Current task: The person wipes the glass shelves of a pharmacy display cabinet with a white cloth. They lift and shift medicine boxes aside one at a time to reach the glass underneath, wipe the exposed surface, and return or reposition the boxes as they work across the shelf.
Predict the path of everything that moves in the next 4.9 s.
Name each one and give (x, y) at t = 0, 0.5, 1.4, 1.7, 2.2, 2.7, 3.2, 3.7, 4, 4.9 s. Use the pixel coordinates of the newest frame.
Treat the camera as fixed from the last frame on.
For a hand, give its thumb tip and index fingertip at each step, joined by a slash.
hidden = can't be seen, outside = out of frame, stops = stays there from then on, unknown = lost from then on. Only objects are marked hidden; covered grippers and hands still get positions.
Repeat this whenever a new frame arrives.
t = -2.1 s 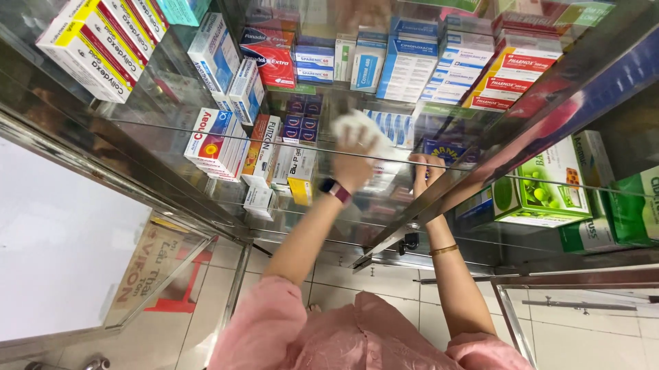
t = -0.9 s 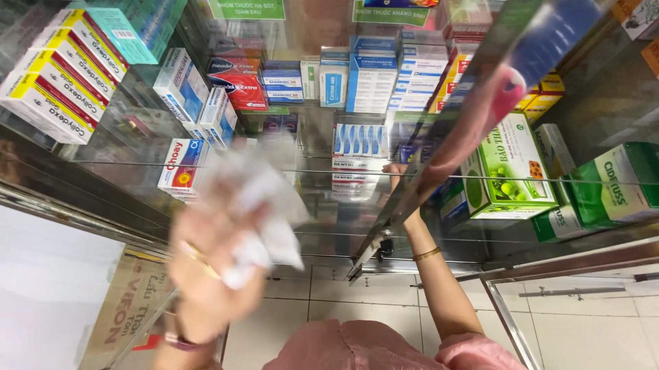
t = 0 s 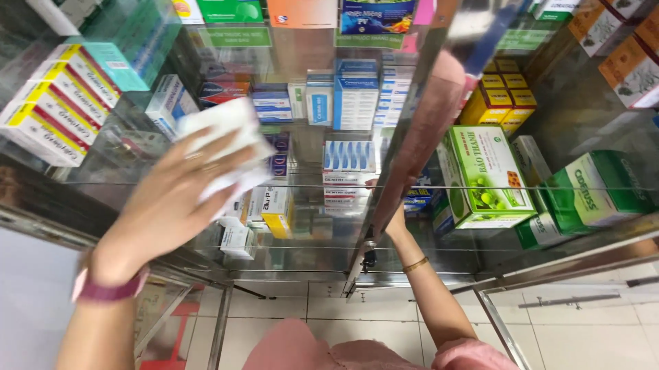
white cloth: (227, 149) (281, 208) (263, 215) (257, 218) (260, 211) (340, 206) (270, 243) (371, 333) (391, 335) (396, 363)
left hand: (234, 189)/(255, 165) (287, 240)/(296, 211) (343, 216)/(349, 192) (273, 236)/(270, 216) (278, 218)/(270, 196) (351, 225)/(354, 200) (278, 262)/(284, 238) (373, 346)/(364, 311) (356, 347)/(351, 317) (393, 352)/(395, 346)
right hand: (373, 190)/(370, 184) (399, 220)/(396, 215) (420, 267)/(414, 263) (405, 273)/(399, 272) (375, 298)/(369, 298) (348, 316)/(343, 316) (350, 336)/(344, 333) (371, 344)/(367, 333) (420, 326)/(411, 321) (431, 348)/(401, 351)

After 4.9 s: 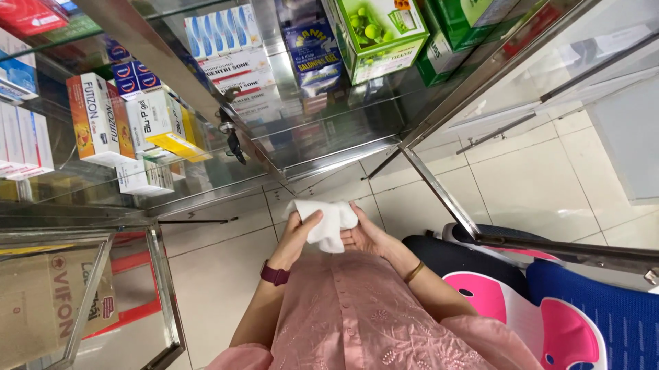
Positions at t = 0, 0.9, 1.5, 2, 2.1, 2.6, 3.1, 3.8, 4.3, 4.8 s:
white cloth: (325, 223) (331, 196) (330, 201) (325, 198) (328, 208) (342, 194) (370, 205) (362, 208) (353, 206) (342, 193)
left hand: (319, 214)/(323, 210) (306, 207)/(301, 190) (309, 204)/(312, 197) (295, 205)/(294, 218) (294, 204)/(292, 218) (314, 216)/(308, 208) (332, 223)/(329, 213) (321, 218)/(329, 217) (338, 222)/(328, 197) (317, 200)/(336, 196)
right hand: (354, 200)/(331, 213) (357, 191)/(361, 186) (349, 197)/(348, 168) (354, 185)/(355, 184) (353, 183)/(353, 177) (353, 198)/(347, 173) (388, 189)/(387, 174) (389, 175)/(381, 177) (363, 199)/(365, 184) (349, 196)/(345, 183)

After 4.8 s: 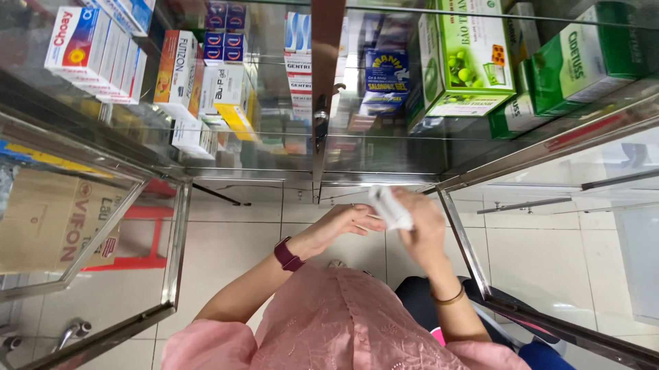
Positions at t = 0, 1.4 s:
white cloth: (390, 208) (408, 154)
left hand: (363, 206)/(379, 209) (250, 261)/(252, 254)
right hand: (395, 212)/(397, 199) (414, 156)/(411, 143)

